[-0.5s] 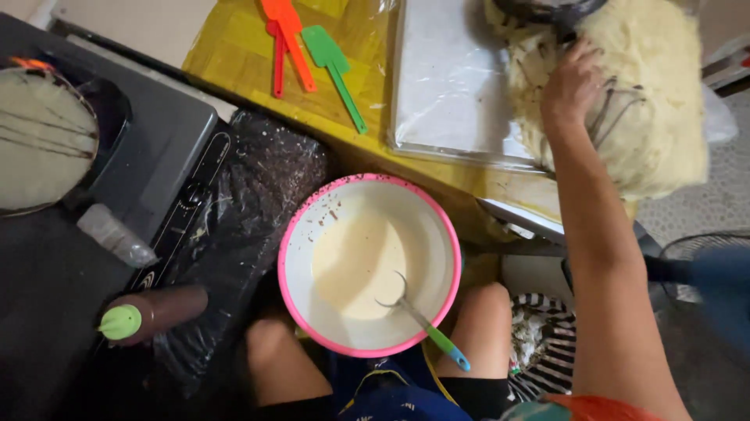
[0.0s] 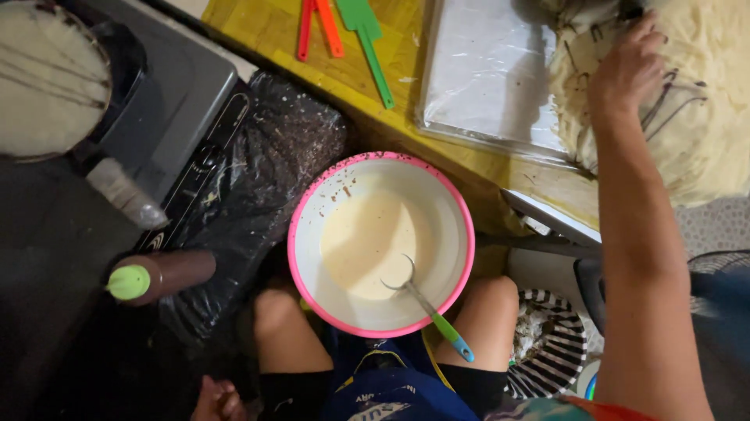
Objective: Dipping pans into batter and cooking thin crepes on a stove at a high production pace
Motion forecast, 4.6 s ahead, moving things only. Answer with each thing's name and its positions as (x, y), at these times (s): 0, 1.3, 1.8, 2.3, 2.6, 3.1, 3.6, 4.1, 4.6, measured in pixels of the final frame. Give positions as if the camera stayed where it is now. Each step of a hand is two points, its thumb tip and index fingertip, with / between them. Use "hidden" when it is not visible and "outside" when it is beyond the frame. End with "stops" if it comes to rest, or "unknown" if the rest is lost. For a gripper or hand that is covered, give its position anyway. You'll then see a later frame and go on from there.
black frying pan with taped handle: (609, 5) outside outside (438, 18) (497, 51) (488, 53) (533, 64) (428, 8) (232, 46)
thin crepe with chocolate stripes: hidden (561, 51) (528, 83) (535, 105) (525, 99) (533, 91) (555, 119) (552, 101) (552, 101)
left hand: (214, 384)/(218, 376) (447, 135)/(439, 126) (409, 151)/(402, 138) (469, 103)/(456, 89) (518, 60)/(511, 47) (498, 75)/(499, 56) (546, 82)/(542, 59) (476, 134)/(468, 124) (338, 224)/(332, 213)
right hand: (639, 41)/(659, 9) (507, 104)/(496, 121) (585, 89)/(580, 88) (617, 107)/(605, 102) (538, 84)/(551, 83) (542, 78)/(541, 73) (598, 106)/(603, 99) (561, 143)/(580, 122) (516, 58)/(514, 50)

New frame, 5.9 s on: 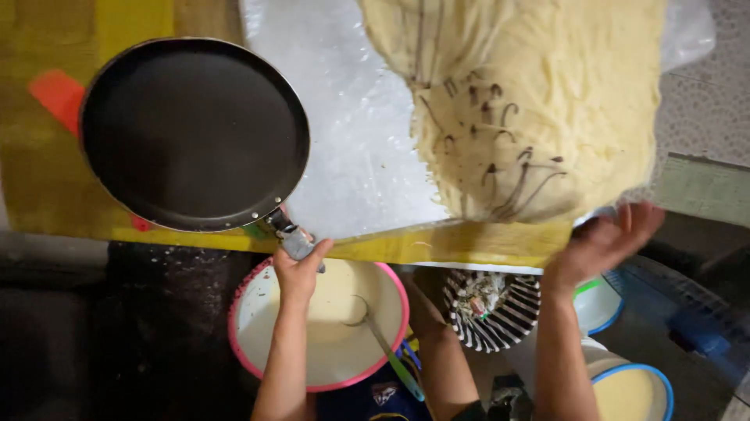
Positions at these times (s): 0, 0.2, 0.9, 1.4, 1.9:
black frying pan with taped handle: (195, 134) (260, 140) (259, 122) outside outside
left hand: (326, 244)/(302, 227) (341, 249)/(315, 231) (356, 239)/(336, 232) (267, 405)/(241, 398) outside
right hand: (598, 217)/(626, 206) (647, 223)/(618, 205) (657, 187)/(630, 157) (470, 237)/(470, 208) outside/(151, 387)

